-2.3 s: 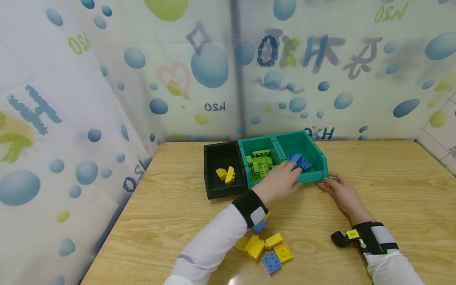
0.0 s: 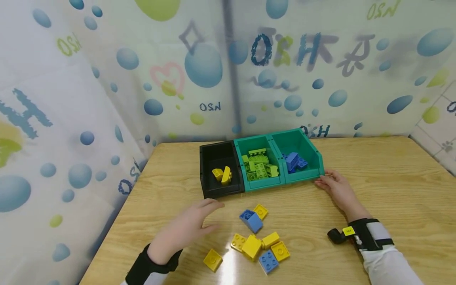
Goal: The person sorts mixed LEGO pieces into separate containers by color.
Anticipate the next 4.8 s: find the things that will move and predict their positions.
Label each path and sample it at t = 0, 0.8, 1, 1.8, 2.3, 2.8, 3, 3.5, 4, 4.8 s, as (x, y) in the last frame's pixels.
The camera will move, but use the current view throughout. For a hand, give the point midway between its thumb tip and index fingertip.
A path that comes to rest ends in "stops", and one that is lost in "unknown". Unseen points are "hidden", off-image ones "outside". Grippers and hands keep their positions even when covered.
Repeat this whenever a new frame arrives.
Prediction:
flat yellow square brick: (213, 260) (213, 260) (213, 260) (213, 256) (214, 250) (218, 214) (219, 204) (218, 178) (222, 177) (225, 180)
left hand: (219, 217) (220, 255) (220, 261) (216, 262) (216, 249) (217, 212) (216, 200) (216, 178) (217, 174) (220, 180)

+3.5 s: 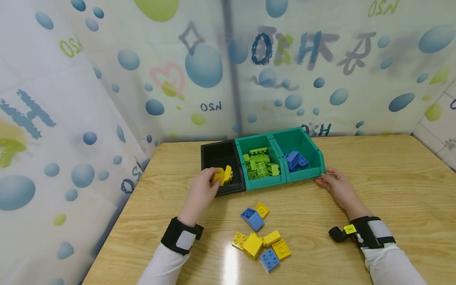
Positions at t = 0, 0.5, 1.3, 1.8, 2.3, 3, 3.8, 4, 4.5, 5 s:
left hand: (217, 177) (218, 173) (221, 179) (226, 179) (227, 176) (238, 184) (241, 218) (241, 224) (242, 239) (245, 250)

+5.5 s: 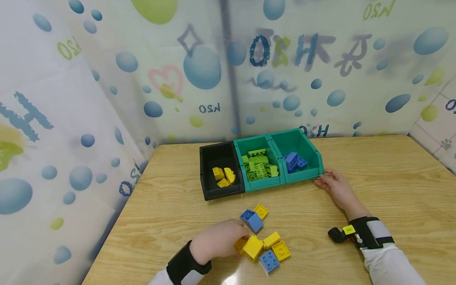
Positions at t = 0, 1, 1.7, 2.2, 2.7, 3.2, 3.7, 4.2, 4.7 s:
flat yellow square brick: (240, 244) (236, 231) (229, 203) (214, 179) (220, 176) (224, 179) (225, 179) hidden hidden
left hand: (241, 249) (237, 236) (228, 204) (213, 179) (215, 175) (217, 176) (219, 178) (223, 175) (232, 188)

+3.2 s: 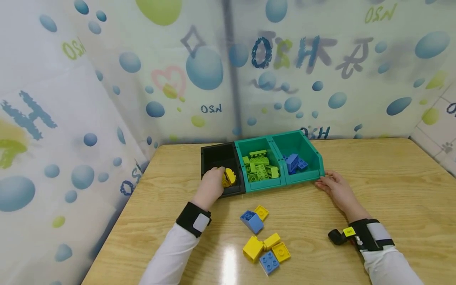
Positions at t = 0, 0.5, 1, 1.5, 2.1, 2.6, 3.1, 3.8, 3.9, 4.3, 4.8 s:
left hand: (218, 177) (220, 179) (224, 175) (233, 189) (250, 208) (255, 220) (256, 223) (254, 223) (254, 223) stops

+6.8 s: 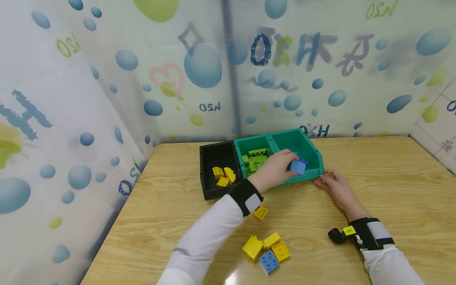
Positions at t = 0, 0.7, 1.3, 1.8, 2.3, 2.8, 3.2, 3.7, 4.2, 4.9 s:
tall blue square brick: (297, 167) (303, 167) (302, 162) (293, 157) stops
left hand: (295, 167) (300, 167) (296, 166) (301, 169) (301, 170) (300, 176) (299, 180) (286, 182) (278, 191) (272, 202)

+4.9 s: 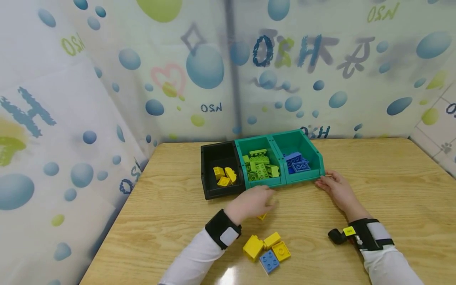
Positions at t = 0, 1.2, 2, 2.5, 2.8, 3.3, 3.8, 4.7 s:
flat yellow square brick: (262, 215) (266, 208) (263, 204) (257, 197) (252, 194) (232, 176) (227, 172) (227, 175)
left hand: (272, 202) (267, 210) (262, 205) (259, 202) (253, 194) (231, 175) (224, 172) (223, 175)

